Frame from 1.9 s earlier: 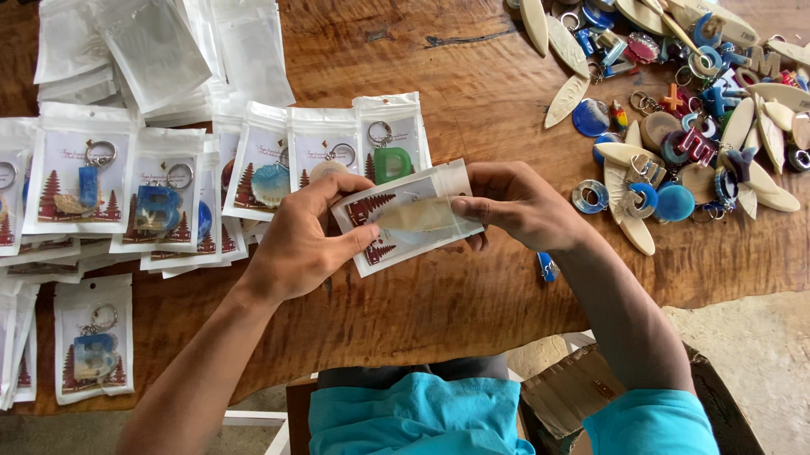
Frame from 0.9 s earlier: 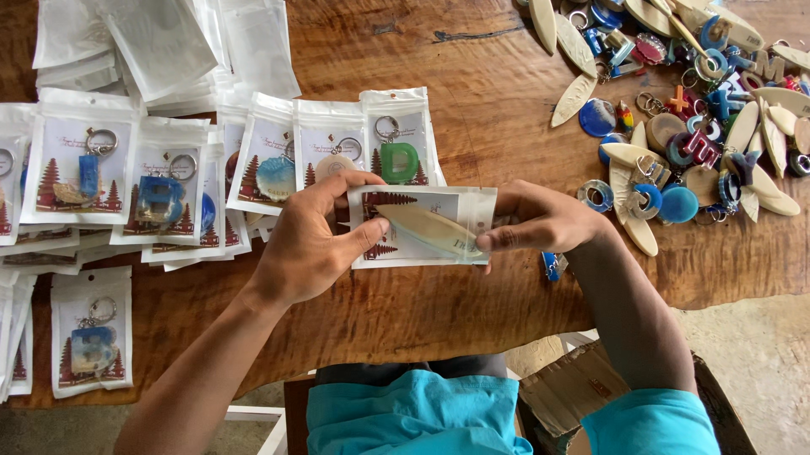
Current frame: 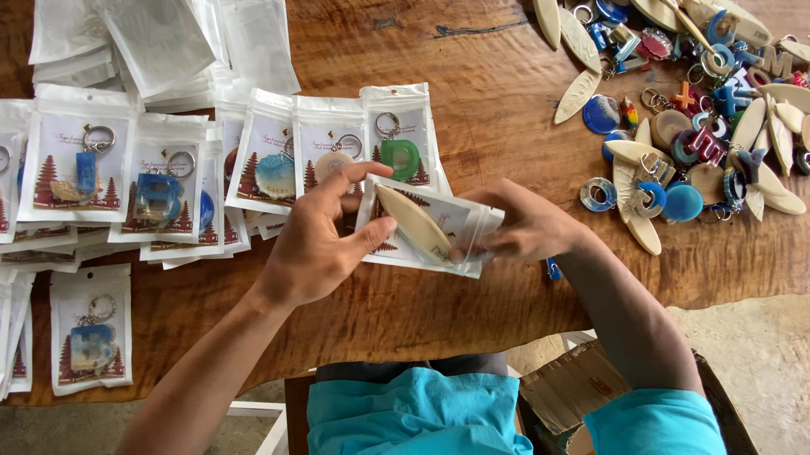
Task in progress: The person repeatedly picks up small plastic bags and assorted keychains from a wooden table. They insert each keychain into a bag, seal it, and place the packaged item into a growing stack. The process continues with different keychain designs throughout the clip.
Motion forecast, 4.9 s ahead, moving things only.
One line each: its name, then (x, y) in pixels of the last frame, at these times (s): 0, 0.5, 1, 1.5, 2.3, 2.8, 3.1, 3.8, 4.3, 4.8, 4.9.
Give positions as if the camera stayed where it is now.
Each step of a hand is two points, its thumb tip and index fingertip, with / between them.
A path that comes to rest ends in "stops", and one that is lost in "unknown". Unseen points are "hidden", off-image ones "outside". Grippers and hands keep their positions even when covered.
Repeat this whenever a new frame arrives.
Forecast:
wooden surfboard charm: (415, 224) (413, 197) (415, 277) (418, 277) (403, 266) (122, 334) (75, 341) (90, 315) (87, 324) (85, 333) (85, 333)
white zip bag with printed card: (428, 227) (417, 191) (422, 268) (425, 268) (405, 256) (122, 324) (68, 333) (65, 315) (77, 325) stops
left hand: (390, 225)/(396, 173) (379, 207)/(362, 172) (426, 244)/(425, 240) (422, 233)/(425, 240) (393, 227)/(389, 231) (145, 290)/(140, 297) (57, 304)/(6, 276) (149, 304)/(76, 284) (319, 32)/outside (295, 15)/outside (290, 11)/outside
right hand: (456, 256)/(449, 254) (479, 199)/(466, 198) (435, 243)/(448, 251) (436, 240)/(449, 248) (447, 244)/(452, 247) (463, 238)/(462, 237) (466, 236)/(462, 234) (458, 240)/(455, 236) (436, 250)/(437, 251) (428, 258)/(429, 259) (426, 259)/(432, 260)

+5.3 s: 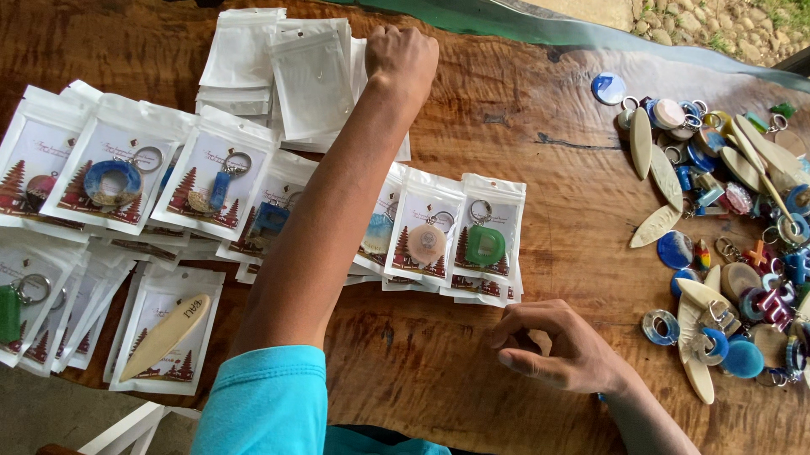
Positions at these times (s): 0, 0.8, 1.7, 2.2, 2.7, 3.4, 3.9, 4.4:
white zip bag with printed card: hidden hidden (410, 110) (413, 114) (399, 111) (424, 111) (444, 97) (517, 98)
left hand: (408, 85)/(418, 63) (398, 89)/(413, 81) (423, 60)/(430, 57) (427, 45)/(441, 34) (475, 57)/(457, 65) (462, 138)/(445, 75) (459, 108)/(455, 55) (546, 118)/(544, 27)

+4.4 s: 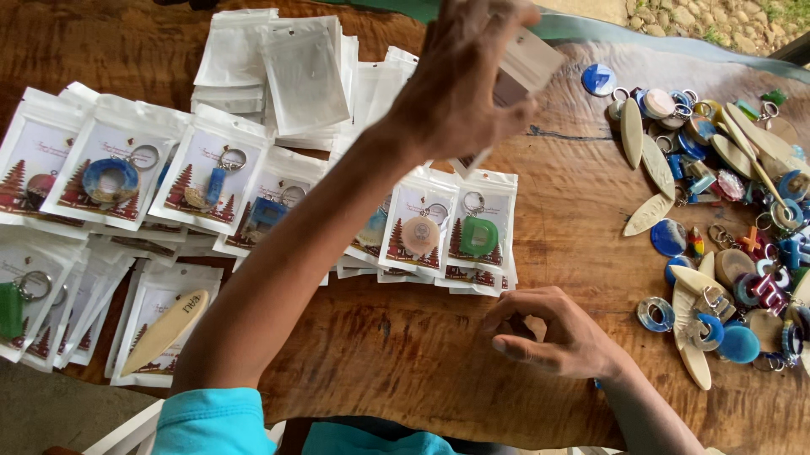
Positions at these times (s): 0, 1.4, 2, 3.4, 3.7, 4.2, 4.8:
white zip bag with printed card: (506, 91) (538, 270) (540, 280) (512, 261) (537, 257) (539, 270) (529, 239)
left hand: (535, 110)/(530, 21) (548, 234)/(556, 207) (526, 238)/(534, 223) (517, 316)/(504, 318) (513, 315)/(512, 316) (514, 323)/(515, 319) (504, 356)/(501, 341)
right hand: (493, 344)/(481, 334) (542, 287)/(545, 303) (537, 275)/(543, 287) (519, 303)/(520, 300) (524, 303)/(524, 304) (539, 309)/(541, 322) (553, 293)/(540, 283)

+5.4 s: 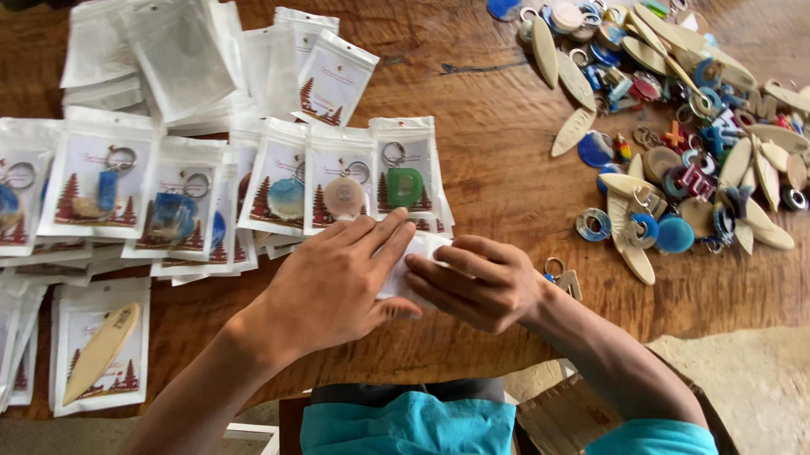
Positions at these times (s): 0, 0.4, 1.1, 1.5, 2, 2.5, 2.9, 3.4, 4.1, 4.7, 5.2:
white zip bag with printed card: (411, 265) (413, 290) (435, 289) (432, 290) (434, 298) (408, 257) (411, 258) (412, 267) (430, 243) stops
teal resin letter keychain: hidden (636, 87) (624, 102) (620, 107) (597, 97) (460, 245) (446, 264) (441, 256) (433, 246) (427, 249) (419, 248)
left hand: (425, 320)/(413, 225) (432, 338)/(438, 243) (470, 337)/(440, 283) (472, 340)/(445, 282) (472, 353)/(438, 289) (453, 307)/(395, 259) (452, 310)/(409, 257) (457, 311)/(425, 259) (389, 242)/(393, 206) (406, 277)/(401, 213) (413, 274)/(409, 213)
right hand: (425, 286)/(413, 271) (429, 303)/(419, 284) (602, 98)/(624, 80) (597, 106)/(611, 101) (589, 118)/(614, 112) (473, 253)/(475, 228) (455, 274)/(460, 248) (439, 264)/(448, 249) (448, 237)/(449, 222) (441, 239)/(451, 228) (436, 243)/(454, 237)

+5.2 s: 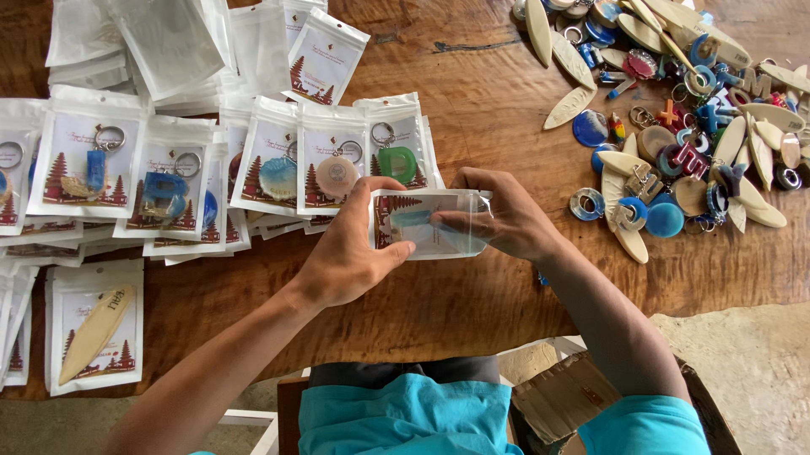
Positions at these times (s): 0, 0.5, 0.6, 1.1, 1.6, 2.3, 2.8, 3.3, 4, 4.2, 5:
white zip bag with printed card: (429, 224) (434, 219) (430, 214) (436, 206) (423, 249) (421, 237) (423, 252) (421, 256) (410, 237) (388, 234) (92, 324)
teal resin letter keychain: (415, 220) (427, 220) (423, 215) (429, 214) (419, 258) (413, 248) (413, 263) (412, 262) (399, 251) (375, 255) (98, 337)
left hand: (410, 252)/(405, 192) (414, 241)/(405, 185) (409, 237)/(400, 182) (413, 226)/(399, 190) (433, 269)/(427, 219) (423, 245)/(419, 215) (415, 229)/(416, 233) (404, 225)/(410, 238) (385, 214)/(380, 220) (356, 215)/(352, 218) (56, 299)/(29, 288)
right hand: (432, 222)/(450, 216) (447, 221)/(449, 195) (458, 224)/(452, 193) (465, 191)/(457, 186) (431, 236)/(443, 250) (432, 232)/(438, 234) (424, 233)/(434, 241) (431, 234)/(438, 243) (435, 245)/(445, 248) (434, 252)/(444, 248) (446, 227)/(444, 227)

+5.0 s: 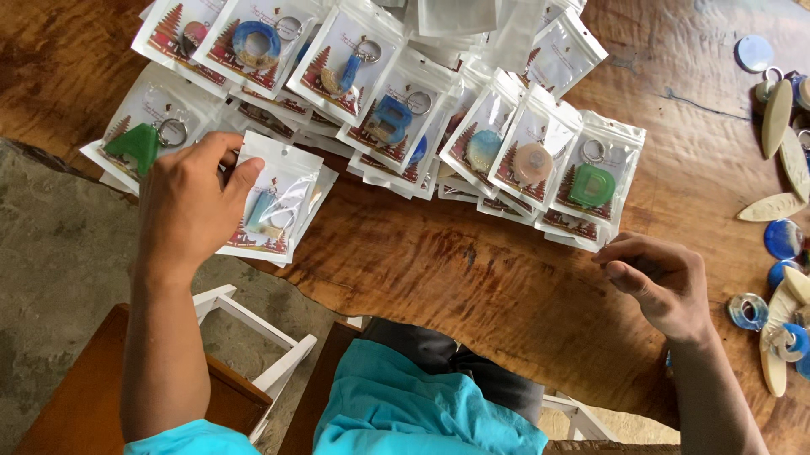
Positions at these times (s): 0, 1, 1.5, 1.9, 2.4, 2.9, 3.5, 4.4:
white zip bag with printed card: (268, 198) (291, 210) stops
teal resin letter keychain: (266, 211) (288, 219) stops
white zip bag with printed card: (562, 54) (562, 54) (562, 54) (562, 54) (555, 57) (561, 50) (710, 93) (620, 226)
left hand: (261, 165)/(245, 146) (575, 330)/(574, 331) (581, 366)/(584, 365) (582, 363)/(581, 369) (586, 365)/(583, 366) (577, 358)/(568, 367) (652, 353)/(632, 345) (603, 272)/(654, 178)
right hand: (609, 265)/(599, 263) (615, 255)/(603, 253) (677, 137)/(663, 149) (586, 58)/(613, 23) (573, 58)/(582, 37) (600, 45)/(590, 39) (735, 114)/(757, 97) (627, 232)/(612, 235)

